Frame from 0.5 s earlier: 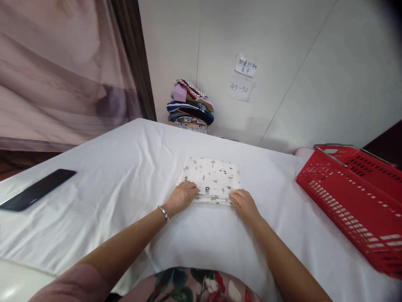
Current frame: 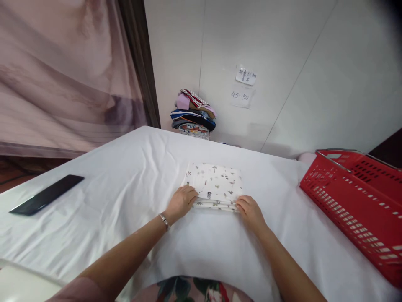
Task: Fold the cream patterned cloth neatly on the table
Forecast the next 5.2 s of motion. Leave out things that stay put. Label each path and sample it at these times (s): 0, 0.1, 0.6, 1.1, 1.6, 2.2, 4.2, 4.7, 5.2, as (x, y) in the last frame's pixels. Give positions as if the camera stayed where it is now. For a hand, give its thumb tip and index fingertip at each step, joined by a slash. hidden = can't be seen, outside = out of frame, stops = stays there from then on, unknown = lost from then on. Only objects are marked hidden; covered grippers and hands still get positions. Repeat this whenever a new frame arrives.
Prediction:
left hand: (197, 197)/(198, 198) (195, 197)/(197, 198) (194, 198)/(196, 198) (190, 198)/(191, 198) (182, 198)/(184, 197) (198, 198)/(200, 198) (195, 203)/(199, 201) stops
right hand: (238, 205)/(234, 206) (241, 205)/(236, 205) (248, 207)/(243, 204) (248, 208)/(243, 203) (249, 209)/(244, 207) (233, 203)/(229, 204) unknown

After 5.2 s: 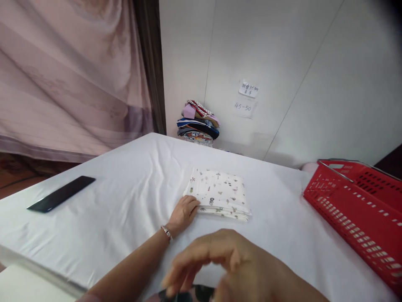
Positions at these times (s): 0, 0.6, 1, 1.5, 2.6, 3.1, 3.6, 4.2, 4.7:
left hand: (198, 206)/(202, 204) (195, 203)/(199, 202) (205, 207)/(208, 204) (204, 206)/(207, 206) (203, 212)/(206, 207) (199, 212)/(201, 208) (182, 211)/(182, 202) (183, 209)/(182, 209) (183, 212)/(182, 208)
right hand: (210, 298)/(180, 263) (243, 213)/(236, 209) (233, 211)/(227, 207) (234, 210)/(230, 212) (231, 216)/(228, 211) (231, 216)/(229, 214) (204, 211)/(201, 206) (192, 208)/(189, 205) (194, 205)/(191, 205)

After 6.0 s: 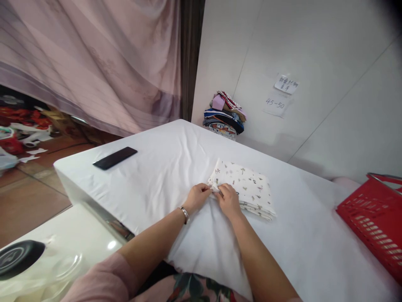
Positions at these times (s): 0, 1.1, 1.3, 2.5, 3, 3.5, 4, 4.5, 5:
left hand: (210, 189)/(210, 193) (211, 190)/(209, 193) (209, 185)/(209, 190) (211, 188)/(210, 185) (213, 192)/(208, 193) (213, 188)/(210, 188) (216, 187)/(210, 177) (214, 184)/(208, 177) (213, 185)/(207, 176)
right hand: (216, 192)/(216, 192) (214, 194)/(215, 189) (218, 190)/(219, 189) (216, 193)/(217, 186) (222, 187)/(223, 189) (221, 188)/(220, 185) (215, 194)/(212, 186) (280, 212)/(276, 207) (271, 202)/(274, 206)

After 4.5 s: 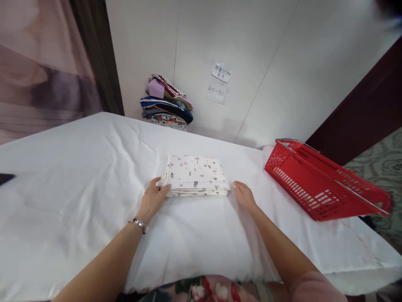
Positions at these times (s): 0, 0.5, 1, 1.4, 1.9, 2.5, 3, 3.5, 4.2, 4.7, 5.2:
left hand: (169, 184)/(161, 179) (168, 186)/(159, 178) (162, 187)/(157, 180) (159, 187)/(155, 179) (158, 187)/(155, 180) (157, 186)/(154, 180) (171, 195)/(167, 186) (171, 194)/(172, 179) (190, 174)/(185, 164) (188, 174)/(181, 164) (187, 173)/(181, 164)
right hand: (233, 186)/(230, 183) (225, 181)/(228, 183) (222, 186)/(227, 191) (220, 191)/(226, 196) (223, 192)/(226, 197) (220, 194)/(221, 200) (231, 191)/(233, 194) (229, 186)/(227, 179) (211, 189)/(211, 180) (204, 167)/(207, 160) (207, 168)/(209, 161)

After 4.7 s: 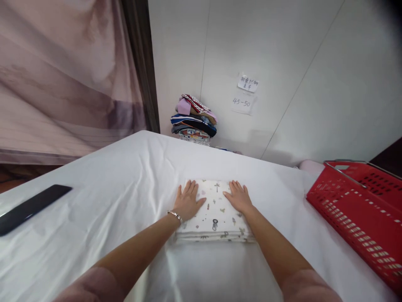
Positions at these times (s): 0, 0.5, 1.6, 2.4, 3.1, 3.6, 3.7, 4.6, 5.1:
left hand: (204, 199)/(199, 186) (204, 199)/(199, 185) (192, 203)/(188, 189) (204, 225)/(206, 226) (204, 228)/(207, 226) (205, 229)/(207, 227) (205, 232)/(208, 227) (205, 227)/(208, 223) (203, 227)/(208, 227)
right hand: (224, 192)/(228, 182) (227, 192)/(231, 184) (243, 230)/(239, 221) (234, 229)/(228, 230) (230, 235)/(226, 229) (229, 233)/(225, 230) (227, 236)/(224, 230) (228, 232)/(224, 226) (227, 230)/(222, 228)

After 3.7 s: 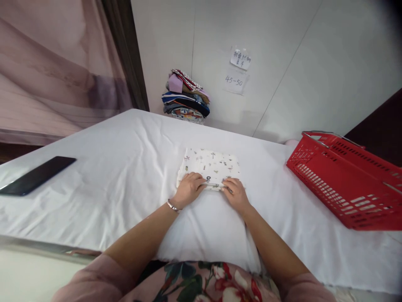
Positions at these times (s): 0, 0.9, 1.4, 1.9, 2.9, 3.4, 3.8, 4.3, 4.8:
left hand: (206, 185)/(207, 182) (205, 182)/(208, 180) (204, 183)/(208, 183) (211, 186)/(212, 187) (212, 183)/(213, 185) (208, 185)/(212, 182) (198, 183)/(206, 180) (196, 187)/(205, 182) (203, 187)/(205, 183)

